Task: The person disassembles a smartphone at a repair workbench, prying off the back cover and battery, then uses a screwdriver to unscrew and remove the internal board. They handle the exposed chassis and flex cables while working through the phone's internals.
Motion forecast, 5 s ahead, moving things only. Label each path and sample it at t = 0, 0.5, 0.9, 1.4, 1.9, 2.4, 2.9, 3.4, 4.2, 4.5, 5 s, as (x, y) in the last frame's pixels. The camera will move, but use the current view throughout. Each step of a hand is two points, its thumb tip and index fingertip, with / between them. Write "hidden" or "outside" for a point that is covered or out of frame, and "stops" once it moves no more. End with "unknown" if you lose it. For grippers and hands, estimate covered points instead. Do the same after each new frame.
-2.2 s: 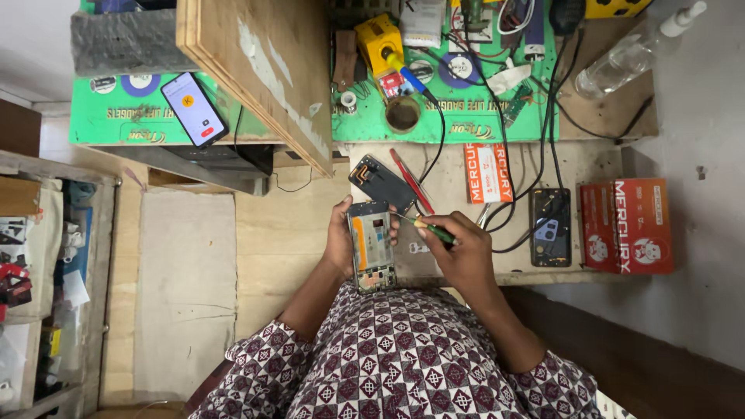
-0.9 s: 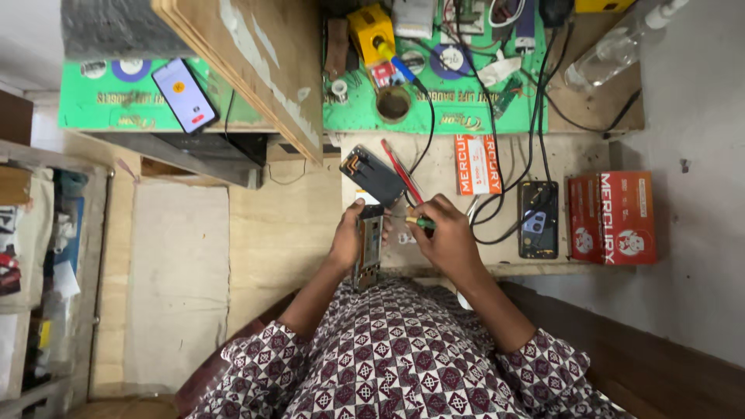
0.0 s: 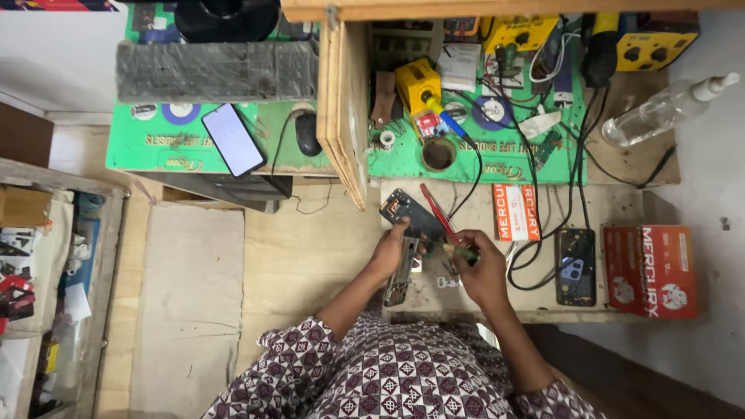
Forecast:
opened smartphone chassis with orange flex cable: (402, 270) (402, 264) (401, 259) (403, 261) (399, 263) (399, 257) (398, 258) (401, 259) (403, 249) (405, 247) (407, 254)
green-handled screwdriver: (458, 250) (459, 239) (455, 234) (458, 233) (453, 236) (453, 237) (453, 238) (455, 238) (457, 239) (461, 240) (455, 234)
left hand: (404, 217)/(424, 237) (403, 210)/(423, 230) (399, 205)/(420, 225) (399, 208)/(422, 228) (395, 209)/(418, 229) (385, 206)/(421, 224) (382, 207)/(421, 224) (382, 209)/(422, 222) (388, 199)/(425, 214) (389, 198)/(429, 212) (390, 202)/(432, 215)
right hand: (453, 250)/(457, 237) (452, 238)/(456, 223) (448, 233)/(449, 225) (453, 233)/(453, 222) (446, 240)/(446, 231) (445, 240)/(447, 233) (445, 237)/(444, 236) (447, 240)/(450, 231) (446, 236)/(449, 234) (451, 238)/(456, 234) (447, 232)/(449, 226)

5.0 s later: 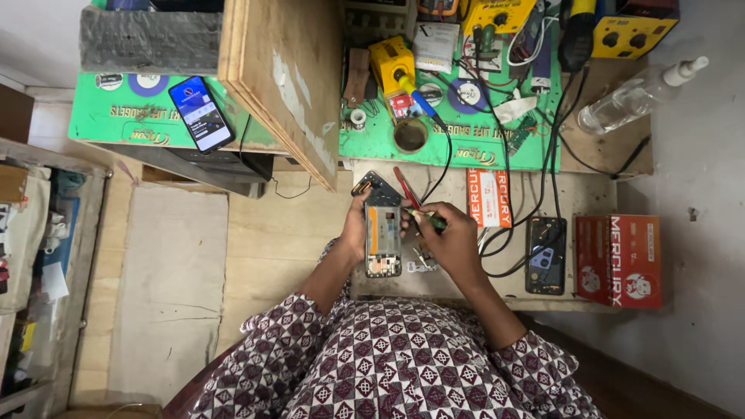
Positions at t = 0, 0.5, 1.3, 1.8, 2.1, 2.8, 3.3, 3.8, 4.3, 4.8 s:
green-handled screwdriver: (428, 219) (426, 215) (426, 215) (425, 212) (417, 213) (418, 214) (422, 215) (432, 217) (412, 212) (412, 208)
left hand: (367, 186)/(409, 200) (363, 190)/(403, 202) (379, 196)/(398, 212) (373, 193)/(398, 213) (374, 194)/(398, 214) (376, 195)/(400, 216) (378, 192)/(401, 216) (372, 188)/(401, 209) (377, 196)/(407, 217) (371, 199)/(406, 223)
right hand: (420, 216)/(423, 210) (417, 214)/(419, 210) (415, 213)/(426, 211) (415, 213)/(422, 199) (419, 210)/(421, 201) (415, 216)/(419, 209) (418, 217)/(419, 211) (419, 219)/(422, 208) (395, 213)/(399, 204) (398, 205)/(401, 195)

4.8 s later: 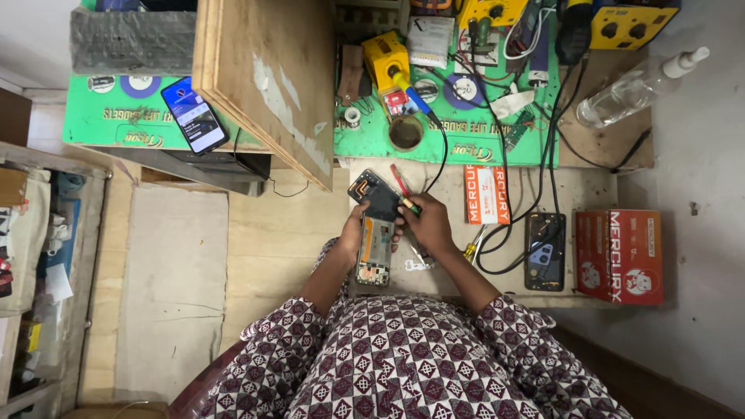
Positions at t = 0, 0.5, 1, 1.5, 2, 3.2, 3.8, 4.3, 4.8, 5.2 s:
opened smartphone chassis with orange flex cable: (376, 248) (373, 245) (373, 246) (375, 243) (374, 234) (383, 228) (380, 237) (380, 239) (379, 241) (379, 232)
green-handled screwdriver: (410, 205) (409, 222) (410, 219) (420, 210) (411, 201) (420, 198) (437, 203) (428, 211) stops
left hand: (369, 197)/(405, 220) (363, 193)/(396, 211) (370, 195)/(397, 217) (379, 186)/(398, 205) (379, 181)/(396, 205) (389, 177)/(403, 206) (391, 182)/(408, 205) (387, 185)/(405, 212) (385, 187)/(402, 214) (369, 179)/(403, 201)
right hand: (396, 202)/(399, 192) (399, 225)/(401, 212) (402, 222)/(401, 211) (407, 209)/(414, 206) (405, 202)/(414, 200) (419, 193)/(418, 185) (424, 205)/(430, 188) (420, 212)/(420, 203) (417, 215)/(422, 204) (417, 219)/(423, 210)

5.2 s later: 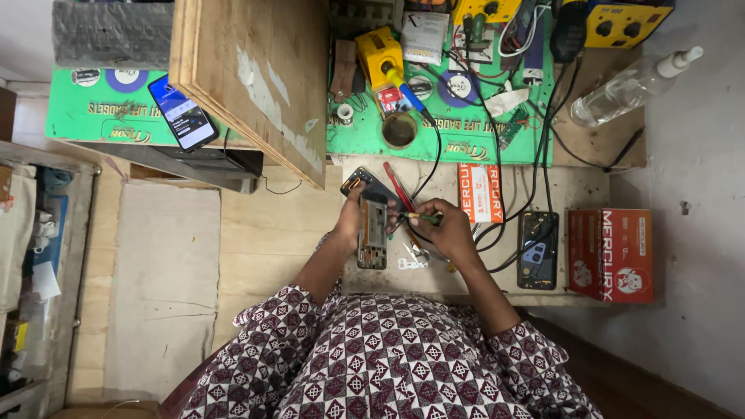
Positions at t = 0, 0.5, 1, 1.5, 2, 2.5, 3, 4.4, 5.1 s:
green-handled screwdriver: (424, 216) (433, 214) (416, 212) (418, 209) (410, 206) (406, 210) (410, 210) (415, 209) (423, 214)
left hand: (363, 179)/(397, 201) (356, 178)/(392, 192) (366, 180)/(400, 199) (380, 178)/(401, 199) (374, 179)/(391, 202) (371, 182)/(389, 205) (372, 181)/(391, 204) (373, 181)/(394, 209) (355, 172)/(393, 193)
right hand: (411, 219)/(417, 210) (419, 212)/(426, 209) (400, 212)/(402, 205) (408, 208)/(418, 204) (400, 205)/(414, 208) (396, 209)/(407, 207) (407, 208)/(407, 201) (402, 211)/(408, 200) (411, 218)/(417, 209)

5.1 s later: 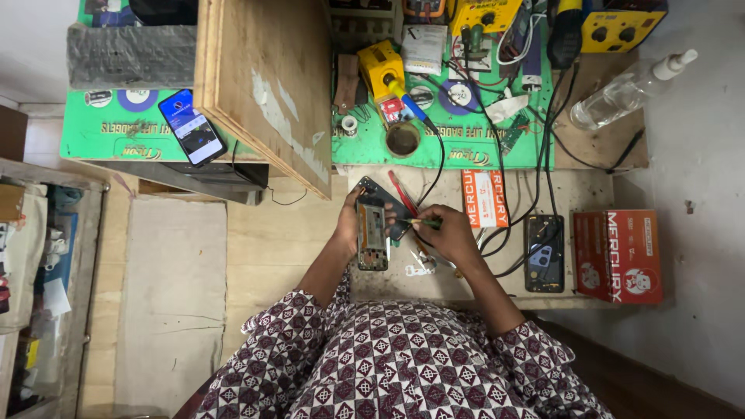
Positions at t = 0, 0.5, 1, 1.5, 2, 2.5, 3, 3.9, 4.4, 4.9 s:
opened smartphone chassis with orange flex cable: (371, 234) (376, 233) (377, 243) (378, 241) (377, 246) (378, 250) (380, 255) (375, 263) (372, 261) (368, 258)
left hand: (357, 182)/(395, 202) (361, 180)/(399, 199) (363, 186)/(399, 210) (366, 186)/(401, 205) (374, 191)/(398, 213) (374, 192)/(402, 216) (375, 193)/(406, 222) (381, 201)/(399, 231) stops
right hand: (413, 226)/(419, 217) (418, 211)/(423, 203) (401, 218)/(405, 208) (400, 220)/(404, 211) (406, 218)/(413, 213) (405, 224)/(416, 218) (405, 227)/(412, 220) (416, 226)/(419, 218) (416, 223)/(413, 214) (410, 225)/(412, 213)

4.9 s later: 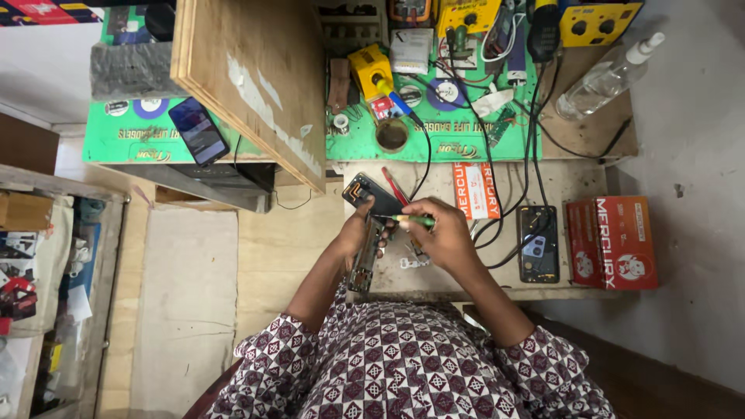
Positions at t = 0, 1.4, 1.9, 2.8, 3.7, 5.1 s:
opened smartphone chassis with orange flex cable: (365, 256) (363, 237) (363, 240) (383, 276) (393, 296) (388, 295)
green-handled screwdriver: (417, 220) (415, 216) (418, 207) (457, 218) hidden hidden
left hand: (372, 197)/(390, 228) (361, 184)/(385, 214) (346, 187)/(388, 208) (352, 206)/(423, 229) (371, 219)/(412, 231) (368, 236)/(406, 237)
right hand: (402, 220)/(404, 209) (406, 221)/(408, 213) (424, 212)/(418, 200) (462, 209)/(466, 199) (388, 257)/(388, 240) (382, 258)/(377, 232)

